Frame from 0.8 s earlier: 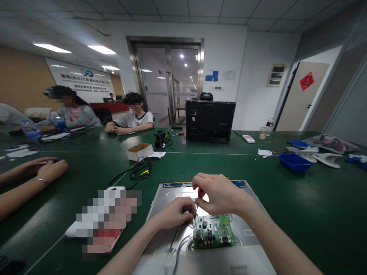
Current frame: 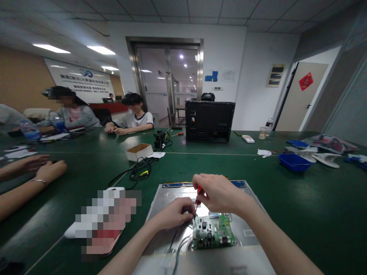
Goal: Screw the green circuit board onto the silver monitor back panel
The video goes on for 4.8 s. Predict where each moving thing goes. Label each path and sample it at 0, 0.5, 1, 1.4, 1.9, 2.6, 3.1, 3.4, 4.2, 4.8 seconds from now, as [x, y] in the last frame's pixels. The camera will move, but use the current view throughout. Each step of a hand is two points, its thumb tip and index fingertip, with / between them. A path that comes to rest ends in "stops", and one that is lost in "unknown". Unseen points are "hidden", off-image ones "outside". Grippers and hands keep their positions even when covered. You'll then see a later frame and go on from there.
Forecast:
right hand: [200, 197]/[197, 191] [201, 196]/[195, 190] [201, 200]/[195, 193] [195, 202]/[194, 191] [190, 197]/[195, 193] [191, 200]/[194, 193] [190, 202]/[194, 192] [198, 198]/[193, 190] [190, 200]/[194, 195] [193, 201]/[193, 195]

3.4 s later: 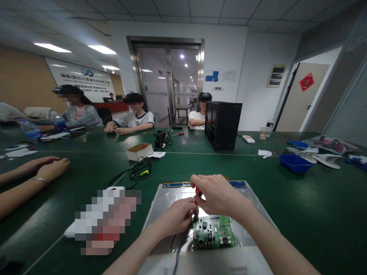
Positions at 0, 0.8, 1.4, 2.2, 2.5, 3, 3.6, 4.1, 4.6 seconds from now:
right hand: [198, 198]/[194, 190] [190, 200]/[195, 195] [193, 201]/[194, 195] [191, 194]/[198, 194] [192, 201]/[196, 195] [193, 201]/[195, 195] [194, 202]/[192, 194] [198, 202]/[190, 191] [197, 200]/[194, 194]

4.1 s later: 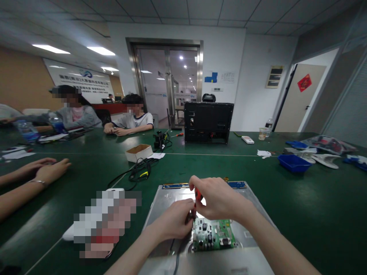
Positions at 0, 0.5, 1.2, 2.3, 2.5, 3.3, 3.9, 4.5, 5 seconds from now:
right hand: [198, 204]/[190, 192] [197, 201]/[194, 195] [190, 200]/[196, 196] [190, 200]/[197, 196] [191, 197]/[198, 195] [193, 199]/[194, 194] stops

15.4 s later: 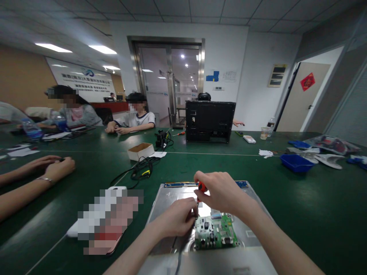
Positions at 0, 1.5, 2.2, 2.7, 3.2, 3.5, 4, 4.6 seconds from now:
red and black screwdriver: [201, 191] [211, 192] [208, 201] [209, 204] [210, 205] [207, 211] [207, 214] [204, 217]
left hand: [189, 220]/[195, 219] [179, 224]/[181, 226] [194, 253]/[196, 252] [197, 251]/[198, 252] [194, 253]/[197, 253] stops
right hand: [199, 191]/[197, 186] [210, 190]/[207, 187] [207, 201]/[204, 197] [208, 204]/[205, 200] [208, 205]/[205, 201] [207, 211]/[200, 206] [206, 215]/[198, 209] [206, 219]/[197, 213]

